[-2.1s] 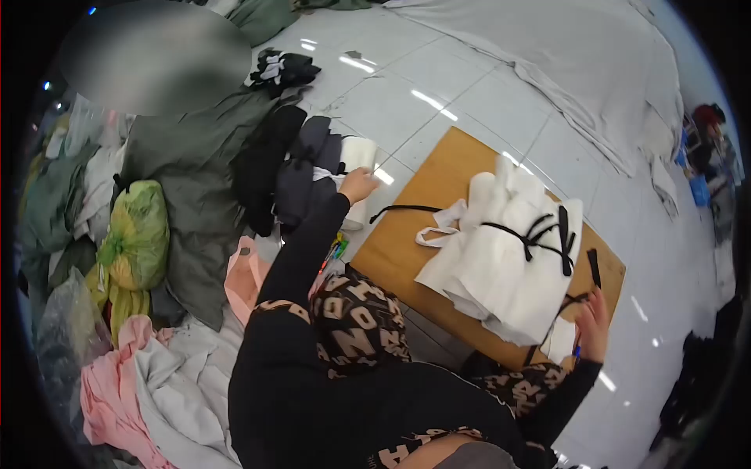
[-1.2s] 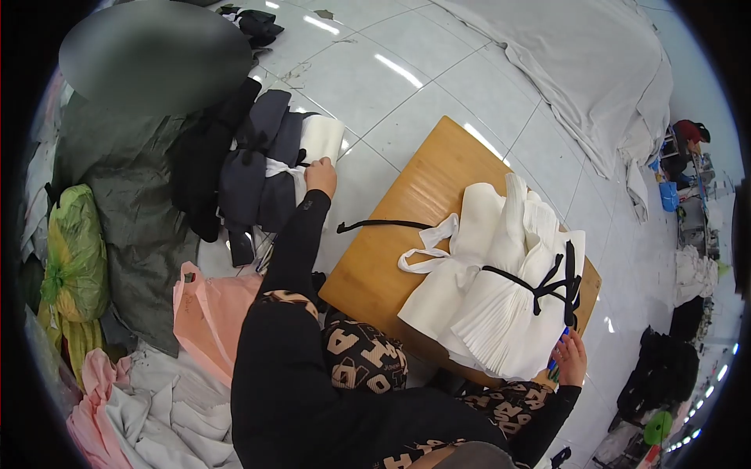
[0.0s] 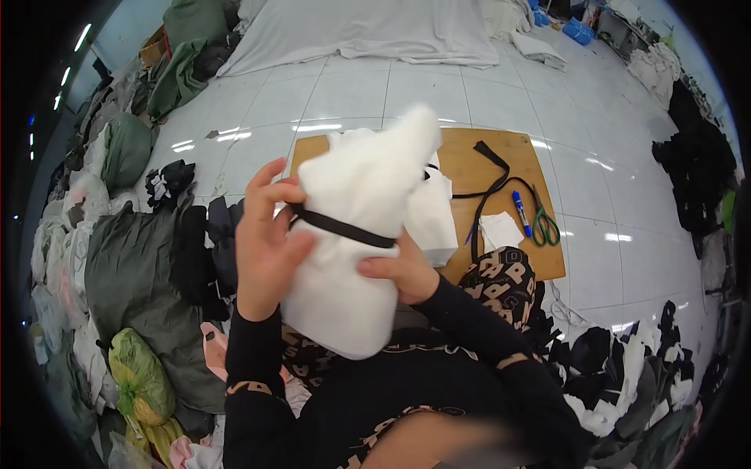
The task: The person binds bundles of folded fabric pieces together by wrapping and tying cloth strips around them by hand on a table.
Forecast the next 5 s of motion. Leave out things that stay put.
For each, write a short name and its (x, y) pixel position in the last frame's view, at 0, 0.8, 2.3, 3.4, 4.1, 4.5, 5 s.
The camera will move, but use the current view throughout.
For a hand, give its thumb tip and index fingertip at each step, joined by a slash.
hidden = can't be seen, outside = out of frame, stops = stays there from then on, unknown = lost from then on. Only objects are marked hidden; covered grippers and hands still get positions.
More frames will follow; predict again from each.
small white fabric bundle: (352, 234) (395, 191) (388, 200) stops
long black cloth strip: (472, 195) (472, 195) (472, 180) (321, 141) (290, 208) (474, 176) (386, 159)
left hand: (322, 232)/(301, 194) (376, 168)/(360, 157) (277, 211)/(281, 210) (325, 124)/(325, 135) (214, 210)/(214, 205) (229, 194)/(240, 191) (351, 117)/(365, 130)
right hand: (360, 265)/(357, 200) (408, 172)/(411, 165) (534, 151)/(528, 150) (382, 147)/(386, 101) (467, 197)/(470, 193) (503, 172)/(495, 174) (384, 141)/(378, 131)

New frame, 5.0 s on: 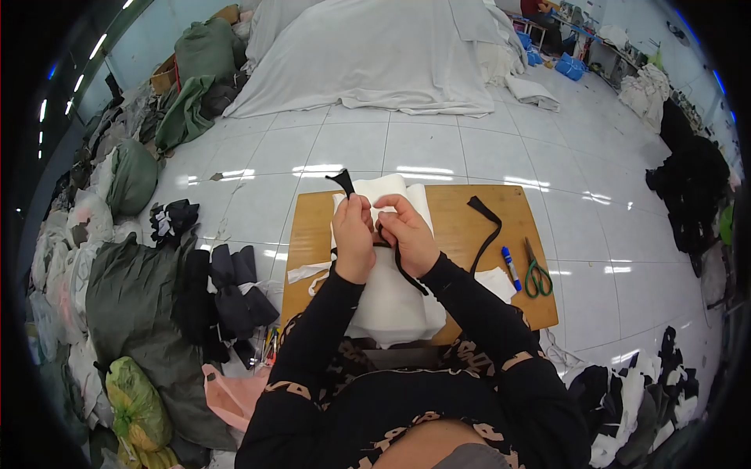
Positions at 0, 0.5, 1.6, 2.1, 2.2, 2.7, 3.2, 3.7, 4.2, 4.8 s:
long black cloth strip: (381, 234) (377, 229) (377, 224) (360, 218) (352, 223) (341, 209) (340, 231) (336, 254) (339, 244) (381, 234)
left hand: (350, 194)/(363, 206) (364, 229)/(369, 237) (377, 230)/(377, 213) (356, 213)/(358, 223) (353, 219)/(354, 228) (347, 232)/(341, 223) (344, 220)/(347, 228) (328, 266)/(327, 281) (297, 227)/(300, 248) (345, 241)/(340, 239)
right hand: (380, 218)/(374, 208) (384, 198)/(366, 172) (391, 225)/(386, 229) (365, 230)/(369, 218) (361, 222)/(364, 217) (351, 203)/(352, 197) (361, 241)/(342, 235) (347, 225)/(350, 240) (361, 201)/(364, 229) (424, 196)/(416, 216)

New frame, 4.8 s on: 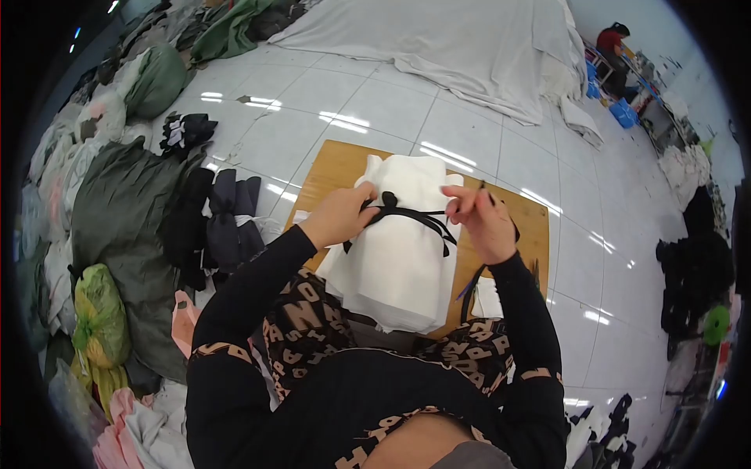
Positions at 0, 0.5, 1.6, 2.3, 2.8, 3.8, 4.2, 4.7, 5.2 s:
small white fabric bundle: (402, 246) (404, 239) (387, 238) (405, 242) (403, 240) (410, 242) (408, 240) (414, 247) (401, 256)
large stack of folded white fabric: (343, 264) (343, 264) (449, 252) (473, 236) (441, 274) (463, 268) (470, 253) (457, 278) (458, 270)
long black cloth strip: (417, 213) (411, 216) (393, 207) (399, 217) (423, 236) (418, 217) (408, 208) (437, 227) (422, 231)
left hand: (372, 208)/(366, 203) (397, 234)/(371, 215) (347, 211)/(346, 219) (371, 132)/(369, 139) (381, 246)/(371, 213) (389, 192)/(376, 194) (370, 143)/(374, 147) (402, 134)/(394, 137) (391, 201)/(385, 210)
right hand: (478, 192)/(462, 209) (439, 226)/(439, 221) (431, 227)/(425, 229) (449, 227)/(433, 242) (450, 261)/(448, 271) (451, 250)/(446, 263) (445, 234)/(435, 254) (474, 281)/(478, 293) (446, 264)/(443, 265)

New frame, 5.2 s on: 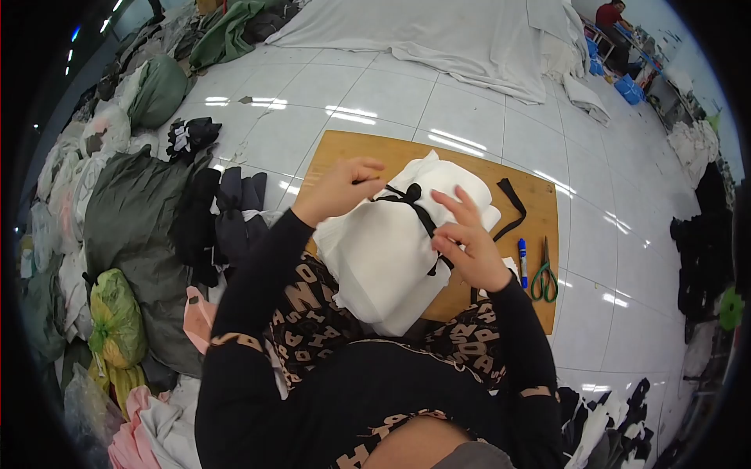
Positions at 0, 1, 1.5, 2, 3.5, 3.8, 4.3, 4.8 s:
small white fabric bundle: (397, 234) (393, 232) (380, 225) (396, 234) (417, 259) (416, 258) (405, 248) (389, 235)
large stack of folded white fabric: (452, 244) (372, 193) (366, 182) (358, 203) (372, 217) (372, 219) (365, 213) (348, 207)
long black cloth strip: (411, 205) (394, 193) (373, 203) (376, 208) (403, 217) (403, 217) (395, 215) (375, 202)
left hand: (378, 178)/(374, 188) (382, 194)/(390, 190) (365, 212)/(360, 204) (357, 201)/(363, 198) (371, 216)/(380, 210) (371, 218)/(372, 220) (354, 203)/(354, 197) (353, 179)/(360, 182)
right hand: (436, 236)/(434, 238) (414, 239)/(413, 248) (394, 242)/(398, 247) (403, 248)/(404, 254) (445, 272)/(443, 287) (441, 270)/(439, 284) (425, 268)/(424, 272) (421, 263)/(417, 265)

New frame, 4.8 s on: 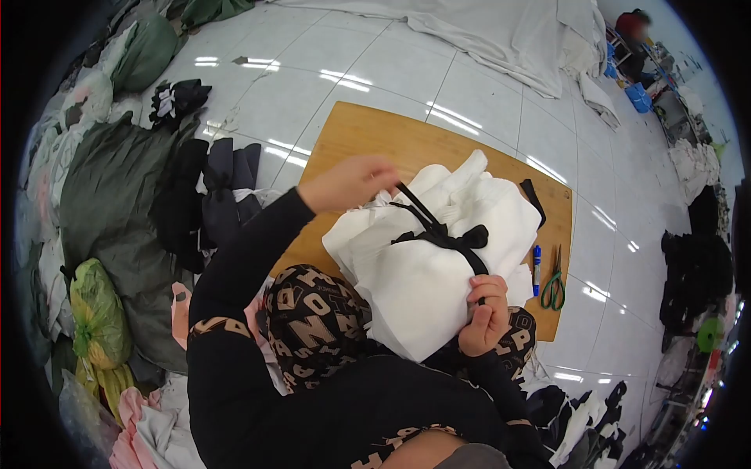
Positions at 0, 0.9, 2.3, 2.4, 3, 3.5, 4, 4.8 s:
small white fabric bundle: (444, 264) (451, 261) (480, 285) (474, 285) (463, 276) (461, 273) (462, 257) (482, 294)
large stack of folded white fabric: (393, 223) (496, 274) (517, 311) (513, 310) (510, 300) (509, 294) (483, 287) (491, 332)
long black cloth strip: (428, 220) (440, 259) (473, 245) (468, 240) (455, 236) (456, 228) (450, 200) (468, 246)
left hand: (398, 183)/(402, 186) (377, 162)/(370, 161) (488, 216)/(475, 236) (481, 213)/(465, 231) (402, 228)/(392, 223) (427, 224)/(416, 223) (419, 141)/(413, 144) (482, 226)/(460, 242)
right hand: (485, 306)/(473, 302) (533, 340)/(516, 358) (479, 255)/(482, 245) (478, 254)/(478, 250) (489, 242)/(479, 246) (481, 247)/(475, 254) (466, 251)/(458, 252) (499, 198)/(494, 195)

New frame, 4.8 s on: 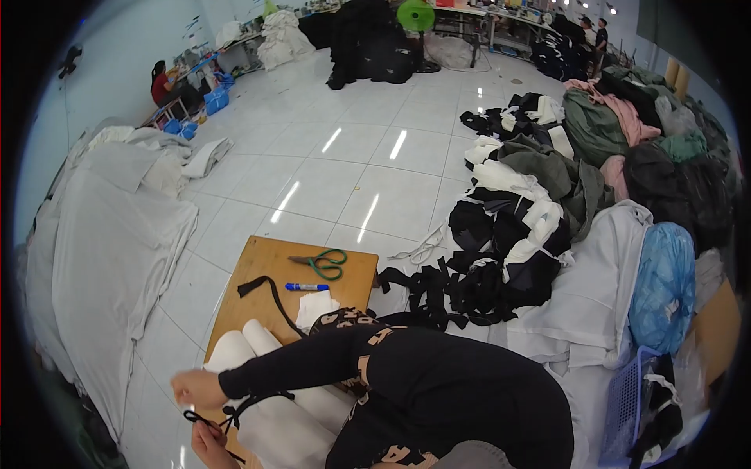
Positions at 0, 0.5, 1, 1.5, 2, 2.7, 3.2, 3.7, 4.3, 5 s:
small white fabric bundle: (258, 405) (257, 404) (258, 403) (261, 404) (259, 403) (257, 405) (260, 407) (256, 426) (261, 428) (275, 405)
large stack of folded white fabric: (299, 387) (289, 379) (283, 376) (284, 376) (281, 374) (285, 377) (284, 378) (261, 397) (276, 409) (260, 443)
long black cloth strip: (217, 422) (213, 428) (225, 448) (196, 400) (220, 407) (220, 405) (234, 422) (229, 418) (229, 418) (243, 408)
left hand: (198, 422)/(212, 430) (179, 434)/(195, 440) outside (189, 403)/(186, 396) (229, 418)/(226, 417) (233, 422)/(229, 418) (228, 412)/(235, 407) (221, 414)/(230, 411) (199, 403)/(201, 406) (238, 431)/(253, 425)
right hand: (189, 403)/(191, 401) (235, 419)/(234, 418) (234, 421)/(234, 416) (225, 417)/(230, 408) (224, 414)/(233, 407) (239, 418)/(243, 415) (229, 412)/(228, 407) (229, 418)/(229, 414) (235, 419)/(243, 414) (282, 379)/(284, 383)

